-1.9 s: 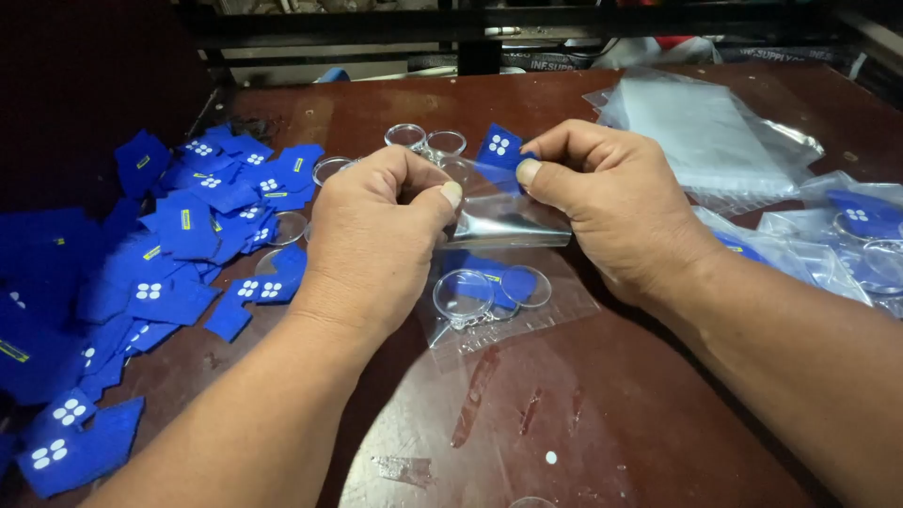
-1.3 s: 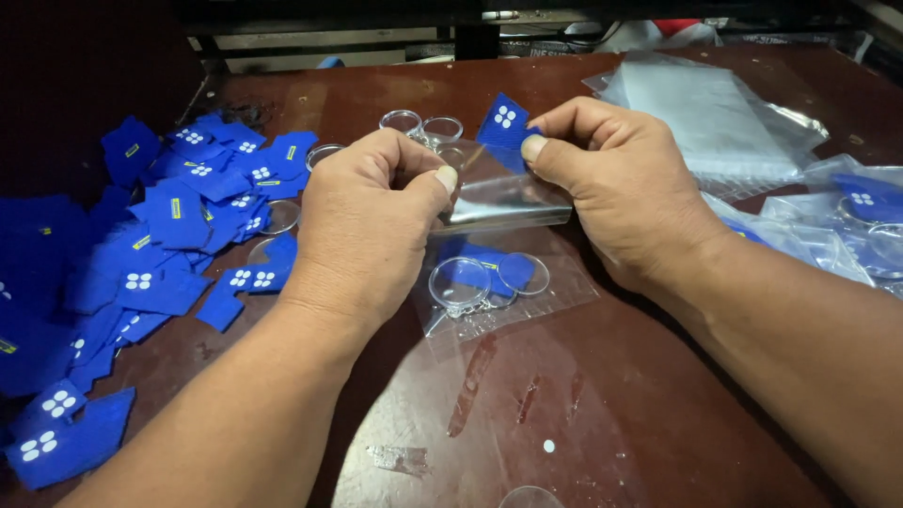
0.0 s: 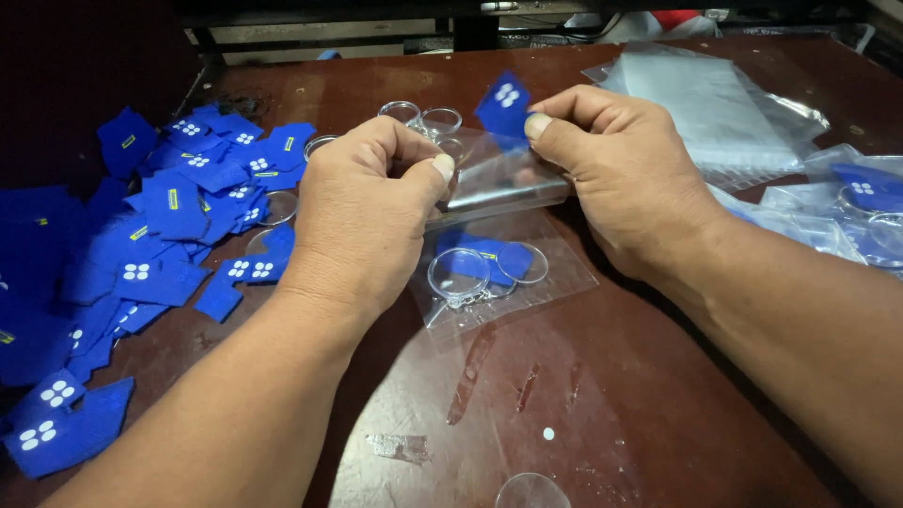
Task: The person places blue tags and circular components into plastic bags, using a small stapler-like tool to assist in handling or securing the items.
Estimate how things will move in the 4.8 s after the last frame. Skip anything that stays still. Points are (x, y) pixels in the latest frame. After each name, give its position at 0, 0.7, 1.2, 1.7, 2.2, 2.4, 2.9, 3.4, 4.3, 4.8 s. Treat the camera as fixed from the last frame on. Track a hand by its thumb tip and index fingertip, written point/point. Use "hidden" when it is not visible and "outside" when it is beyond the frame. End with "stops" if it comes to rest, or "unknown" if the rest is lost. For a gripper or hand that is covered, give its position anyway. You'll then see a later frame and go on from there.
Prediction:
blue tag with white dots: (506, 109) (471, 191) (471, 191) (490, 196) (532, 151) (536, 152) (531, 160) (543, 141) (512, 59) (480, 105)
left hand: (442, 165)/(444, 181) (432, 151)/(427, 163) (428, 153)/(423, 169) (428, 154)/(423, 166) (429, 152)/(428, 166) stops
right hand: (524, 123)/(518, 133) (514, 153)/(503, 151) (515, 180)/(498, 184) (514, 185)/(488, 188) (552, 158)/(565, 172) (554, 163)/(564, 174) (537, 167)/(545, 161) (547, 158)/(538, 147) (505, 65)/(512, 64) (469, 114)/(471, 118)

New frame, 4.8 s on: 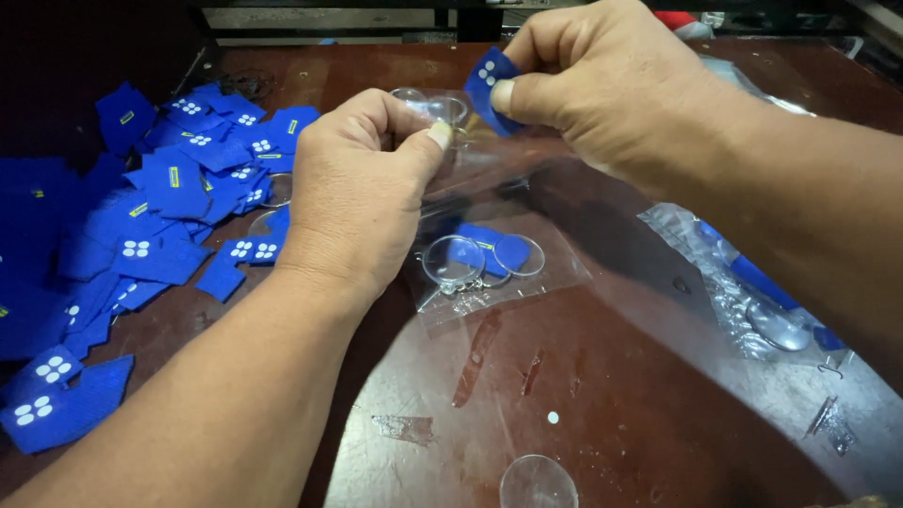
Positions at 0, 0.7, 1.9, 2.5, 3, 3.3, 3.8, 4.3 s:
blue tag with white dots: (494, 89) (515, 63) (512, 93) (516, 185) (516, 185) (518, 190) (547, 173) (576, 154)
left hand: (443, 129)/(436, 146) (464, 110)/(463, 123) (460, 133)/(462, 146) (458, 133)/(458, 147) (453, 127)/(451, 133) (454, 133)/(452, 139) stops
right hand: (482, 98)/(485, 101) (509, 85)/(505, 79) (510, 112)/(497, 115) (623, 55)/(576, 114) (547, 177)/(512, 160) (538, 195)/(513, 185) (557, 174)/(566, 178) (585, 162)/(587, 158)

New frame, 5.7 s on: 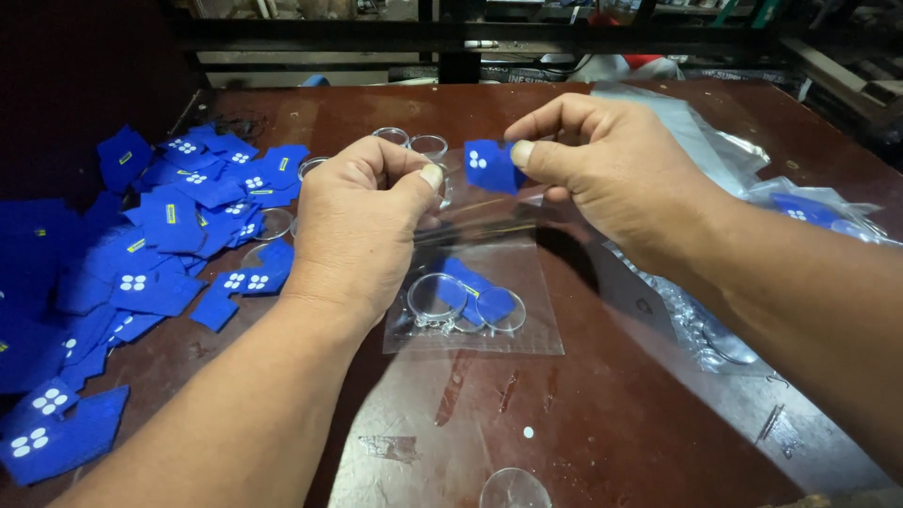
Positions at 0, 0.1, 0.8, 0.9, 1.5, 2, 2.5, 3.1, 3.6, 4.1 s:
blue tag with white dots: (492, 165) (503, 231) (488, 266) (483, 271) (502, 258) (528, 235) (524, 237) (533, 216) (535, 72) (500, 135)
left hand: (434, 174)/(435, 185) (432, 176)/(435, 186) (417, 161)/(419, 176) (419, 167)/(421, 176) (419, 172)/(421, 180) (421, 172)/(422, 179) (422, 172)/(424, 183) (425, 176)/(430, 184) (430, 182)/(433, 193) (435, 180)/(439, 187)
right hand: (513, 151)/(508, 147) (517, 154)/(517, 144) (506, 295)/(500, 262) (504, 287)/(502, 274) (515, 256)/(512, 260) (544, 247)/(525, 218) (543, 238)/(532, 237) (553, 216)/(546, 220) (550, 77)/(549, 76) (507, 142)/(517, 141)

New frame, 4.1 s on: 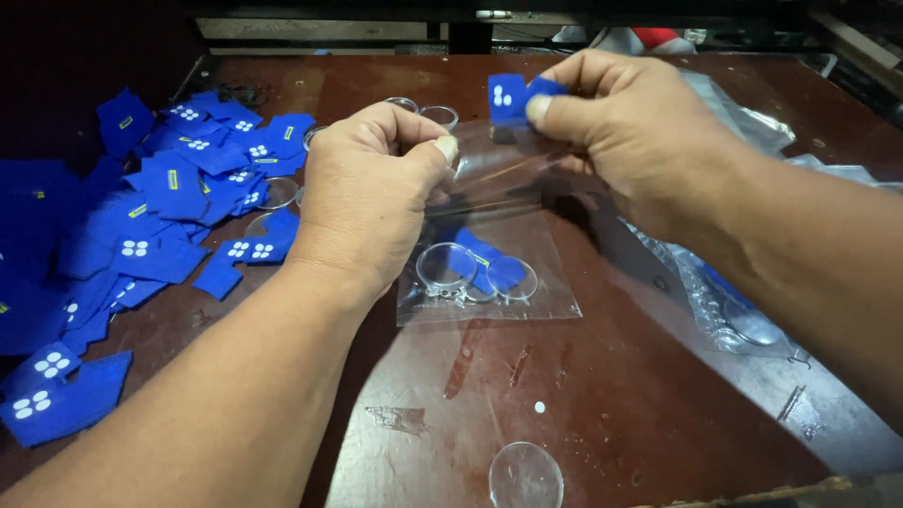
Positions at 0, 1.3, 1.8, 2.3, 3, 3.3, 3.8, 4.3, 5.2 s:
blue tag with white dots: (516, 100) (511, 96) (504, 100) (508, 127) (475, 180) (471, 186) (516, 189) (546, 100) (521, 108)
right hand: (524, 107)/(535, 105) (528, 91)/(533, 91) (520, 98)/(527, 94) (534, 104)/(535, 107) (500, 178)/(480, 156) (489, 194)/(453, 182) (531, 185)/(538, 193) (564, 114)/(558, 119) (530, 130)/(535, 122)

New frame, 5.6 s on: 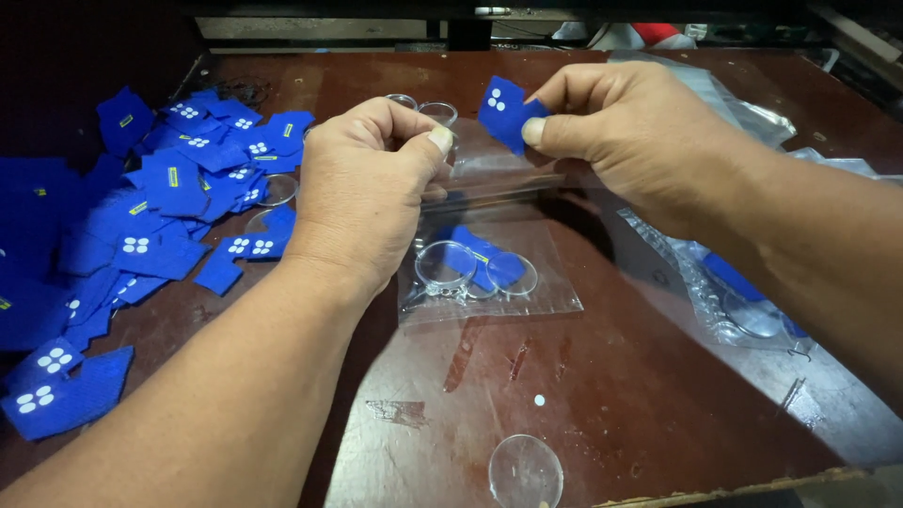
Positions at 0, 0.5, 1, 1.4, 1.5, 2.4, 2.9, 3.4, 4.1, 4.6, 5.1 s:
blue tag with white dots: (508, 114) (505, 119) (497, 135) (492, 159) (492, 178) (514, 211) (549, 170) (570, 123) (516, 100) (523, 91) (516, 99)
right hand: (522, 135)/(521, 138) (518, 137)/(514, 134) (507, 151)/(505, 142) (508, 155)/(496, 149) (510, 173)/(499, 148) (519, 219)/(526, 213) (542, 180)/(540, 179) (571, 138)/(575, 133) (518, 112)/(526, 107) (525, 106)/(533, 102) (523, 107)/(526, 112)

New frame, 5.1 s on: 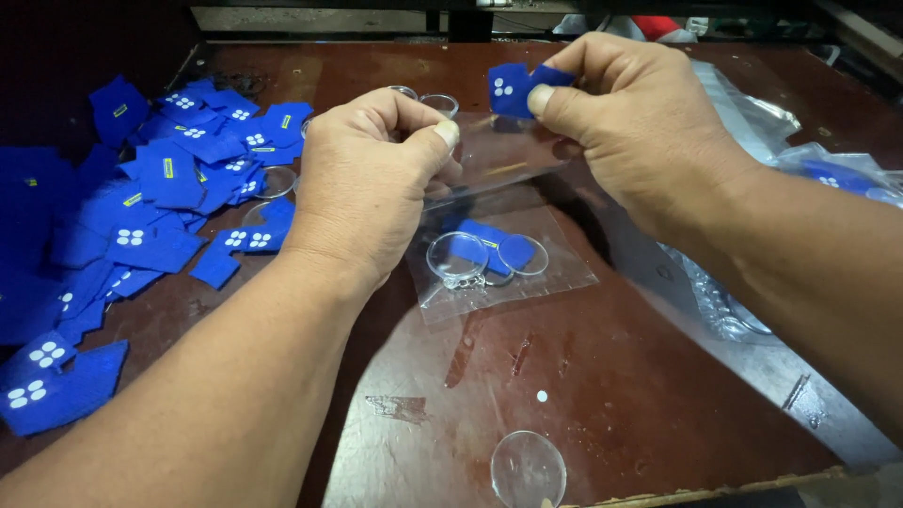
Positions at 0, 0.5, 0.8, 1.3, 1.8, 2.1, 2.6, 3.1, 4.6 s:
blue tag with white dots: (521, 89) (517, 100) (521, 84) (519, 100) (518, 120) (517, 121) (516, 113) (512, 226) (544, 195)
right hand: (527, 98)/(531, 102) (523, 113)/(525, 107) (527, 93)/(531, 94) (531, 97)/(535, 109) (523, 126)/(531, 134) (528, 124)/(528, 136) (523, 135)/(534, 143) (535, 120)/(524, 114) (557, 204)/(557, 194)

